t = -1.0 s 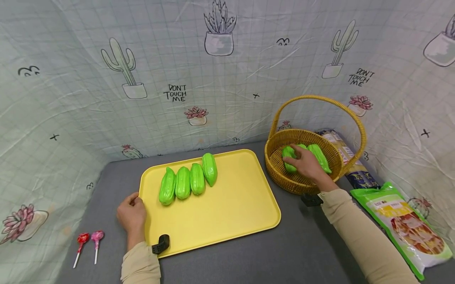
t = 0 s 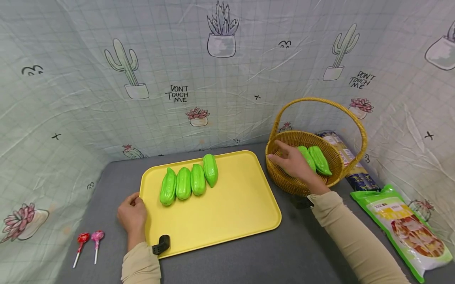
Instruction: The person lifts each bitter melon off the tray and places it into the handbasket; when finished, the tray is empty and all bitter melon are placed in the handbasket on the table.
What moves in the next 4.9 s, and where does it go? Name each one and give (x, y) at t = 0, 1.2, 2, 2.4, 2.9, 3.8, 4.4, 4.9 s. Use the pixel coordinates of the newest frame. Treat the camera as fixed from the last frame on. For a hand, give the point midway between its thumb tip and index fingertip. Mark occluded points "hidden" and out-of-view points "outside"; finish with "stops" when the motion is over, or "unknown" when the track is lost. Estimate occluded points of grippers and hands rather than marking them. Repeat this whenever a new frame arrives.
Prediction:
right hand: (271, 148) (246, 153) (229, 156) (222, 159) (217, 165) (209, 165) stops

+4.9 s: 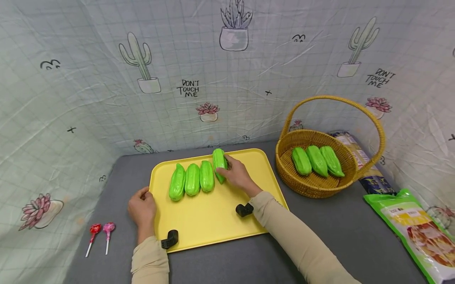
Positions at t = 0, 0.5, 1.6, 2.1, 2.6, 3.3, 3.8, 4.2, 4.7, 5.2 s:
green bitter melon: (220, 164) (221, 161) (228, 157) (242, 155) (262, 150) (280, 147) (290, 151) (288, 155) (287, 157) (287, 160)
right hand: (219, 160) (220, 157) (227, 154) (242, 152) (264, 148) (283, 145) (293, 147) (290, 152) stops

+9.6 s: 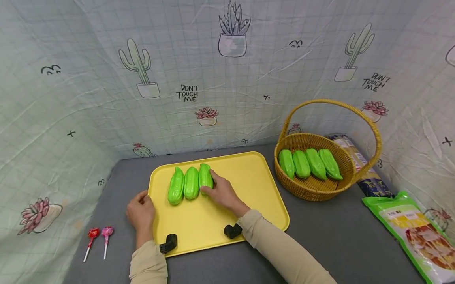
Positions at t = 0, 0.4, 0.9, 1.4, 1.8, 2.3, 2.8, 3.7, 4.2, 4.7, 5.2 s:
green bitter melon: (205, 179) (207, 179) (218, 170) (238, 161) (251, 155) (263, 152) (276, 152) (309, 153) (322, 154) stops
right hand: (204, 177) (206, 177) (218, 170) (238, 162) (251, 157) (263, 154) (279, 153) (311, 152) (323, 151) (324, 152) (327, 152)

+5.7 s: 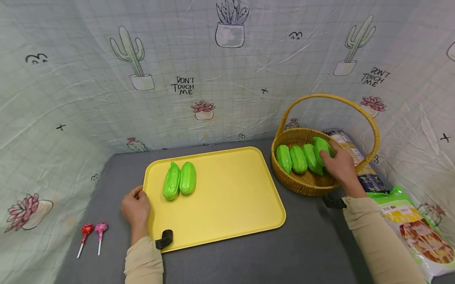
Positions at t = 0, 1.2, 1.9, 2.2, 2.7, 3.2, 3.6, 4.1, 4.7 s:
right hand: (326, 144) (268, 144) (234, 151) (223, 156) (208, 164) (195, 172) (191, 174) (187, 177) (185, 177)

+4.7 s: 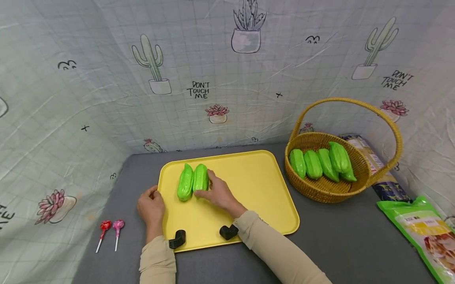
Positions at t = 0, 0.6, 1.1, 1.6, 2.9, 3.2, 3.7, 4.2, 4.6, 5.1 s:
green bitter melon: (200, 180) (200, 179) (200, 180) (203, 178) (232, 165) (235, 163) (248, 159) (260, 157) (273, 154) (289, 151)
right hand: (199, 180) (198, 179) (199, 181) (202, 178) (231, 167) (236, 165) (249, 162) (261, 159) (275, 156) (292, 152)

